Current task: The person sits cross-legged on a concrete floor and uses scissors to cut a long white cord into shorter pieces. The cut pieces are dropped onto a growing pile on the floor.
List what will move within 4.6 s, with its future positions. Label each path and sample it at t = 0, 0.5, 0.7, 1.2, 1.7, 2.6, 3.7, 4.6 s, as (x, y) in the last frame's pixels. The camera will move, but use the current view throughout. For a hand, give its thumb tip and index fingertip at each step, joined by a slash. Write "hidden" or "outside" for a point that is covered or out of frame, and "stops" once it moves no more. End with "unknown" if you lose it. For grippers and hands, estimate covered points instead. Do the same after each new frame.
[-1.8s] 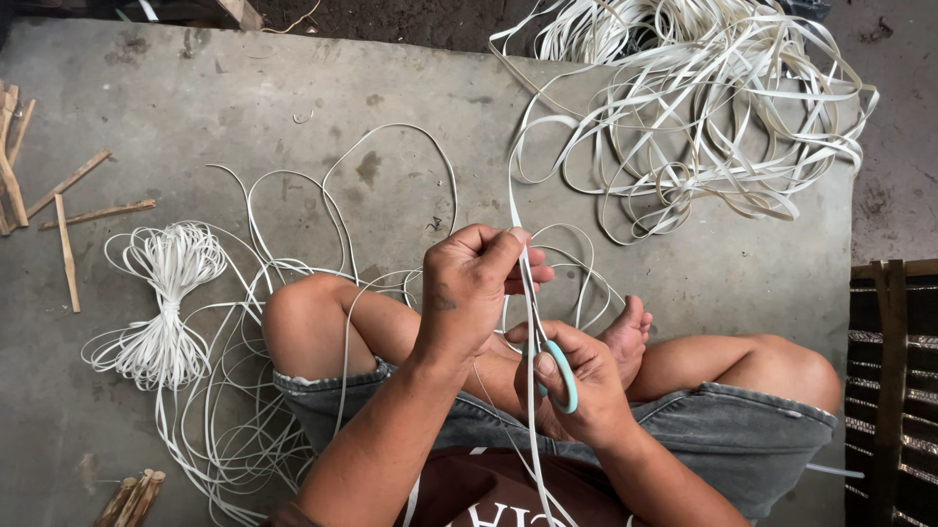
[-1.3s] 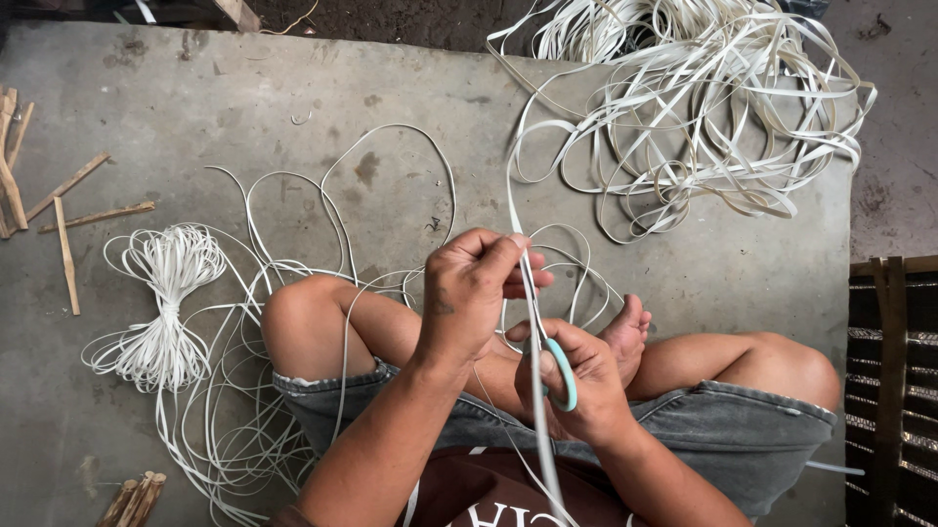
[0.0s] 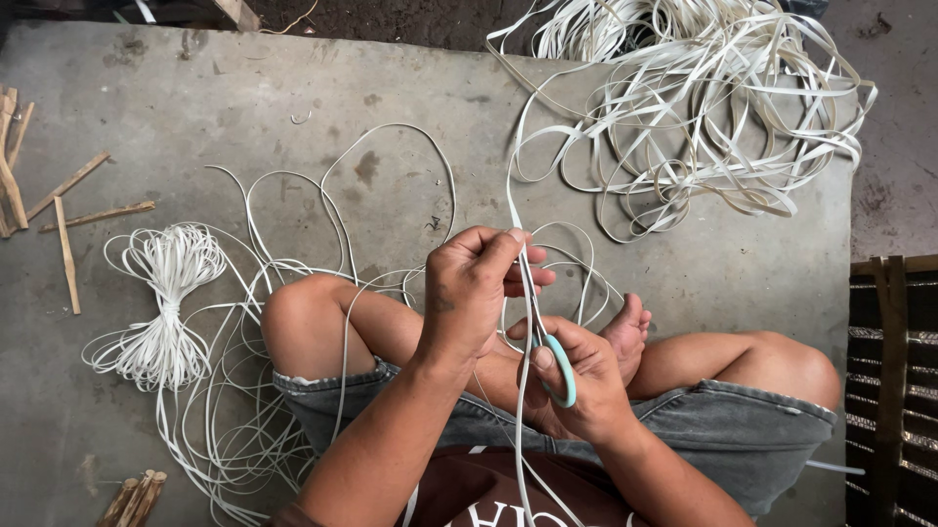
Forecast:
scissors with light blue handles: (541, 338) (541, 341) (540, 342) (542, 341) (608, 354) (593, 329) hidden (714, 129)
long flat white cord: (520, 242) (519, 240) (518, 240) (522, 244) (472, 224) (585, 295) (403, 303) (684, 245)
left hand: (516, 231)/(528, 243) (515, 229)/(524, 242) (514, 229)/(523, 242) (518, 234)/(529, 247) (468, 221)/(472, 210) (579, 304)/(575, 321) (317, 377)/(300, 336) unknown
right hand: (538, 352)/(516, 334) (535, 352)/(511, 333) (538, 353)/(515, 334) (539, 350)/(517, 330) (590, 363)/(582, 325) (624, 324)/(601, 310) (668, 181)/(653, 168) (703, 113)/(680, 97)

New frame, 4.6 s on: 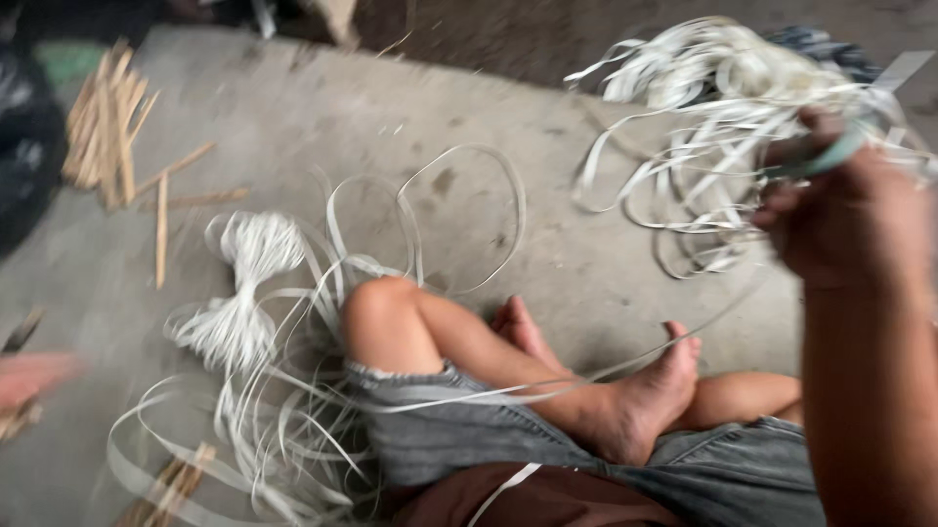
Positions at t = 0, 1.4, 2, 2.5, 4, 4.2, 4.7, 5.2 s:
scissors with light blue handles: (821, 158) (641, 307) (637, 316) (640, 353) (646, 317) (675, 331) (688, 357) (696, 357)
long flat white cord: (777, 271) (592, 269) (588, 278) (564, 260) (596, 265) (579, 268) (598, 242) (625, 356)
right hand: (811, 140)/(785, 126) (617, 323)/(621, 296) (628, 334)/(612, 312) (611, 366)/(619, 338) (627, 333)/(635, 305) (632, 341)/(645, 307) (670, 389)/(673, 351) (660, 370)/(675, 337)

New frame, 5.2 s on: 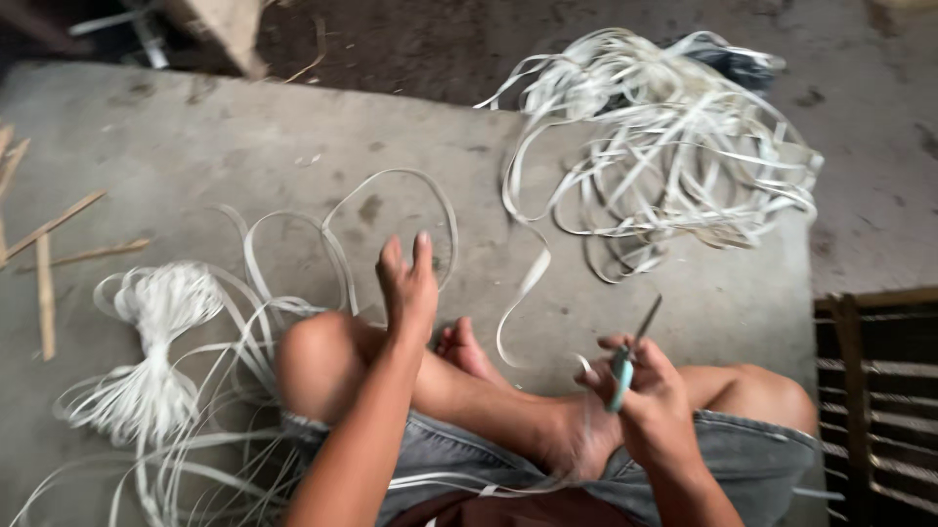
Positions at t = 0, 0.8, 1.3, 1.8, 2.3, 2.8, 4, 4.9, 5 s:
scissors with light blue handles: (627, 359) (577, 360) (550, 387) (551, 384) (547, 386) stops
long flat white cord: (564, 366) (506, 272) (512, 273) (508, 273) (512, 278) (519, 289) (527, 296) (523, 296) (520, 289)
left hand: (429, 235)/(410, 240) (512, 277)/(520, 268) (519, 277)/(528, 266) (515, 279)/(523, 270) (521, 286)/(529, 275) (520, 284)/(533, 293) (527, 290)/(541, 305) (522, 288)/(539, 301) (517, 282)/(536, 294)
right hand: (598, 375)/(607, 341) (560, 382)/(573, 330) (556, 409)/(531, 383) (566, 411)/(534, 387) (562, 409)/(531, 387) (546, 403)/(529, 378) (553, 410)/(524, 376) (545, 411)/(524, 382) (543, 411)/(524, 383)

